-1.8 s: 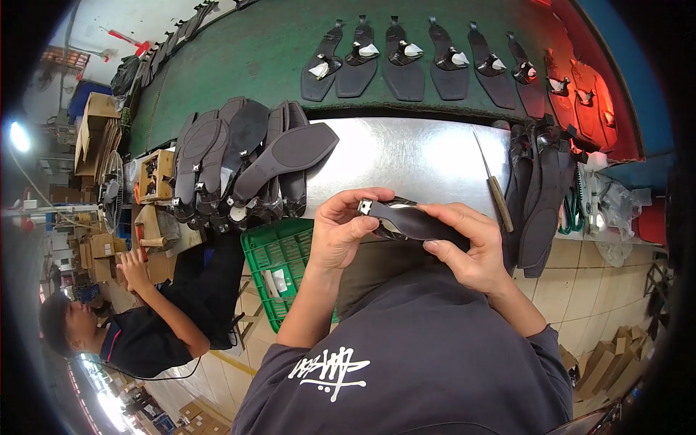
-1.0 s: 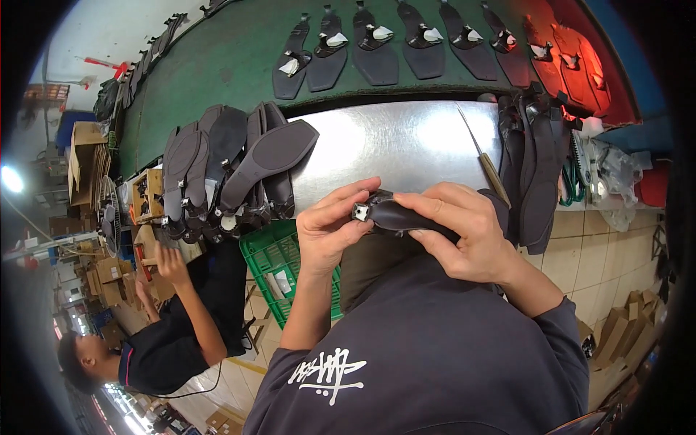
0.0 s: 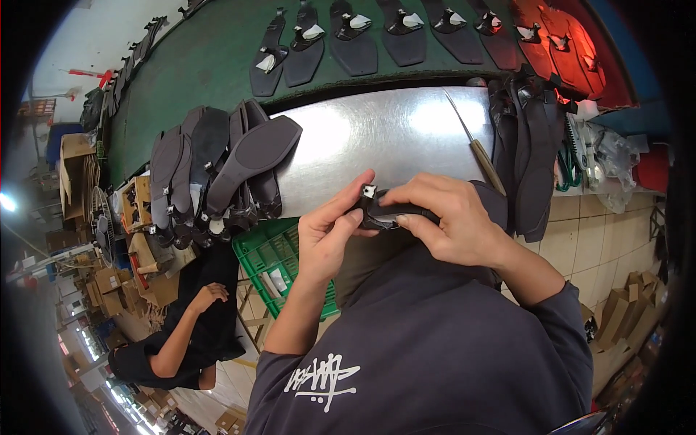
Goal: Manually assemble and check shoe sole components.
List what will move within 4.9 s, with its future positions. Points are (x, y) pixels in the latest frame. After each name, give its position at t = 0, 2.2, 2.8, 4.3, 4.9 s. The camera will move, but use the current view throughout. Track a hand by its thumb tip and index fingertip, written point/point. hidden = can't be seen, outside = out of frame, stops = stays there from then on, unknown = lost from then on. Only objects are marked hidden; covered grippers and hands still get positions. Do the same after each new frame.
black shoe sole with heel: (419, 209) (422, 210) (422, 216) (393, 145) (419, 165)
thin knife with wooden handle: (474, 144) (474, 144) (474, 144) (396, 219) (392, 225)
left hand: (356, 213)/(364, 181) (369, 218)/(380, 201) (376, 210)/(377, 207) (348, 189)/(362, 196) (296, 193)/(348, 194)
right hand: (407, 219)/(394, 194) (403, 230)/(402, 202) (396, 227)/(396, 210) (401, 223)/(385, 197) (394, 221)/(378, 206)

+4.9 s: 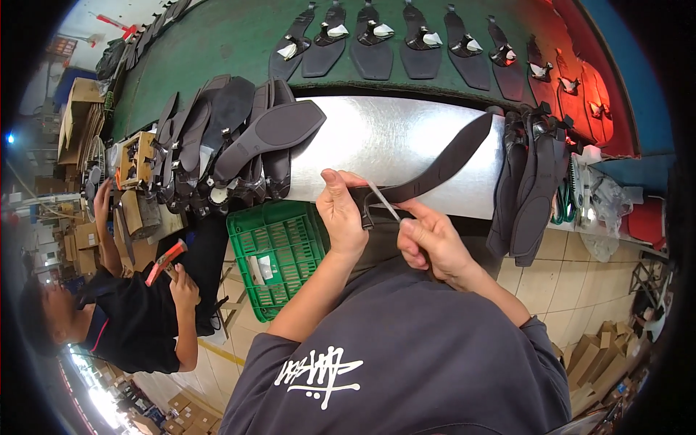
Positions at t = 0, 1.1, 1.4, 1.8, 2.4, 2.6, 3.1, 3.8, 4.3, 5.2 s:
black shoe sole with heel: (430, 176) (346, 131) (352, 132) (365, 132) (164, 97) (164, 120) stops
black shoe sole with heel: (289, 48) (289, 48) (289, 48) (289, 48) (289, 48) (289, 48) (289, 42) (455, 164) (427, 204) (419, 213)
thin knife with wooden handle: (402, 223) (396, 215) (390, 226) (366, 254) (414, 198) (454, 151) (477, 158) (483, 161) (487, 164) (487, 164)
left hand: (318, 173)/(364, 186) (325, 161)/(361, 172) (320, 157)/(362, 178) (332, 149)/(364, 172) (143, 140)/(149, 137) (127, 130)/(120, 132) (296, 45)/(268, 44) (382, 160)/(390, 134) (376, 196)/(380, 159) (375, 207)/(378, 171)
right hand: (405, 220)/(389, 203) (397, 220)/(401, 220) (392, 228)/(397, 228) (367, 263)/(374, 262) (415, 201)/(412, 202) (463, 165)/(455, 149) (479, 165)/(477, 135) (452, 188)/(488, 146) (434, 234)/(442, 185) (431, 232)/(432, 195)

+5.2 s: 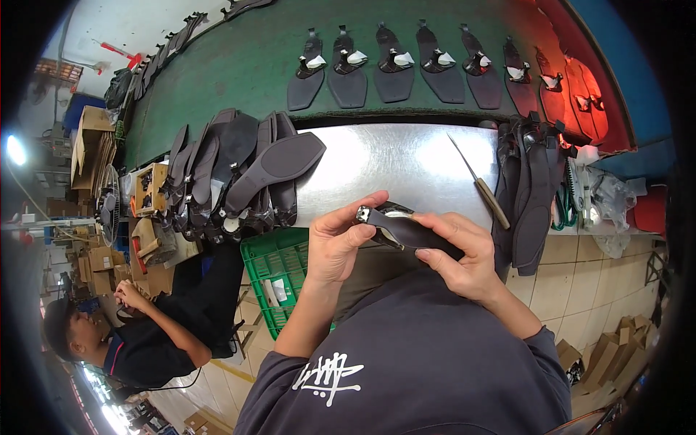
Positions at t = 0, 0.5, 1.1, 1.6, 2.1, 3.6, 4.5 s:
black shoe sole with heel: (415, 233) (414, 238) (419, 239) (425, 237) (423, 240) stops
left hand: (370, 232)/(371, 199) (370, 248)/(371, 216) (372, 241)/(382, 213) (378, 238)/(386, 209) (379, 235)/(385, 208) (372, 220)/(394, 229) (378, 217)/(390, 234)
right hand: (423, 252)/(420, 218) (421, 255)/(413, 222) (418, 248)/(408, 215) (415, 250)/(407, 240) (408, 260)/(408, 245) (408, 249)/(408, 236) (399, 251)/(404, 242)

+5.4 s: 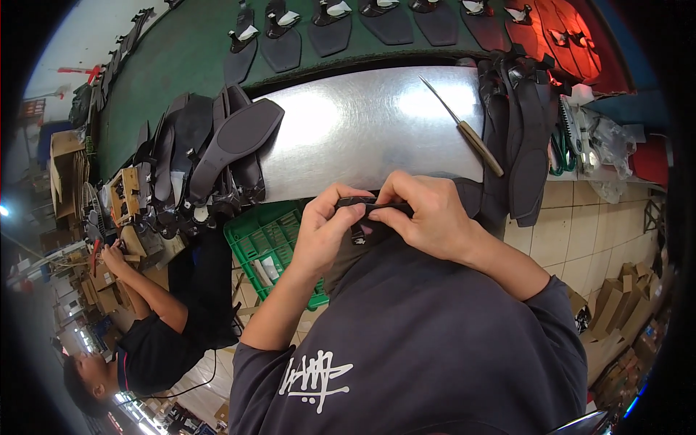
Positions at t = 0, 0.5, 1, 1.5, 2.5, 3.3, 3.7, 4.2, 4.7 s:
black shoe sole with heel: (408, 207) (406, 206) (399, 208) (347, 145) (391, 130) (397, 139) (399, 150) (385, 123) (315, 122)
thin knife with wooden handle: (460, 124) (460, 124) (460, 124) (451, 112) (389, 199) (381, 215) (391, 207) (364, 247) (377, 207)
left hand: (359, 206)/(367, 197) (360, 201)/(359, 199) (359, 209)/(355, 208) (296, 191)/(303, 175) (338, 174)/(346, 178) (290, 169)/(339, 171) (269, 186)/(338, 180) (273, 161)/(323, 171) (291, 159)/(336, 165)
right hand: (378, 213)/(392, 199) (380, 215)/(385, 198) (378, 215)/(380, 209) (455, 114)/(453, 95) (390, 203)/(379, 180) (379, 219)/(372, 179) (394, 206)/(375, 194) (378, 241)/(372, 235) (378, 212)/(379, 210)

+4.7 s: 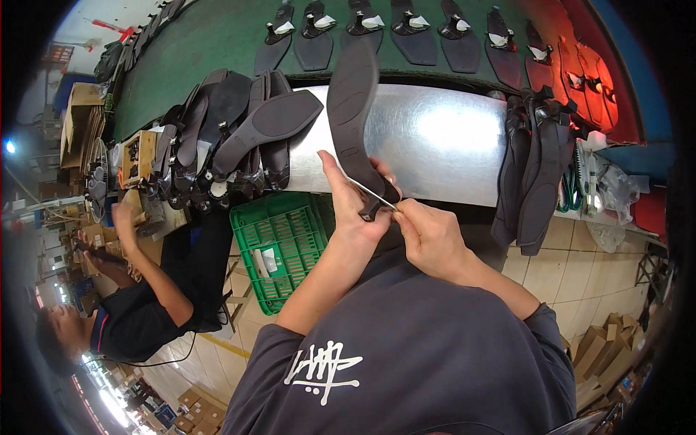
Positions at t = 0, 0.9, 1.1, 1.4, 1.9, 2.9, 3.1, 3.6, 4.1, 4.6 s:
black shoe sole with heel: (350, 122) (174, 84) (142, 142) (148, 141) (157, 141) hidden hidden hidden hidden hidden
black shoe sole with heel: (275, 39) (275, 39) (275, 39) (275, 39) (276, 27) (423, 177) (421, 200) (415, 205) (414, 207) (422, 214)
thin knife with wooden handle: (399, 211) (436, 175) (445, 142) (476, 130) (479, 126) (501, 140) stops
left hand: (324, 150)/(367, 164) (149, 125)/(150, 120) (118, 157)/(122, 157) (194, 43)/(183, 42) (273, 33)/(263, 27) (361, 181)/(362, 153) (363, 195)/(365, 166) (369, 204)/(369, 173) (371, 211)/(372, 178) (370, 216)/(379, 185)
right hand: (400, 215)/(401, 213) (437, 182)/(431, 187) (458, 159)/(449, 146) (482, 145)/(479, 122) (484, 143)/(484, 115) (428, 219)/(442, 182) (428, 229)/(429, 174) (431, 227)/(426, 188) (432, 229)/(425, 189) (431, 229)/(420, 188)

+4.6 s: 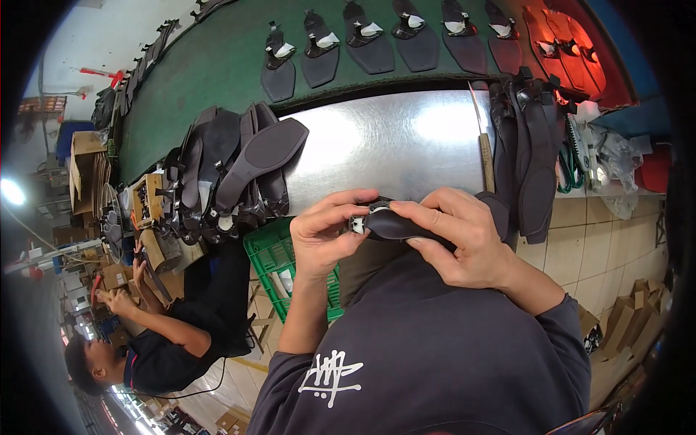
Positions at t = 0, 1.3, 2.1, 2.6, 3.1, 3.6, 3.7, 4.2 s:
black shoe sole with heel: (413, 225) (426, 224) (427, 223) (429, 229) (428, 230) (416, 216) (389, 203) (375, 160)
thin knife with wooden handle: (484, 137) (484, 137) (484, 137) (484, 137) (484, 137) (484, 137) (484, 137) (458, 83)
left hand: (363, 234)/(365, 206) (372, 229)/(384, 195) (366, 214)/(376, 181) (372, 218)/(390, 212) (387, 231)/(391, 226) (362, 218)/(367, 216) (325, 210)/(330, 204) (333, 207)/(340, 194)
right hand: (421, 240)/(402, 205) (411, 246)/(399, 233) (411, 241)/(406, 225) (408, 234)/(419, 230) (409, 237)/(419, 233) (402, 217)/(400, 202) (427, 165)/(428, 135) (442, 88)/(464, 81)

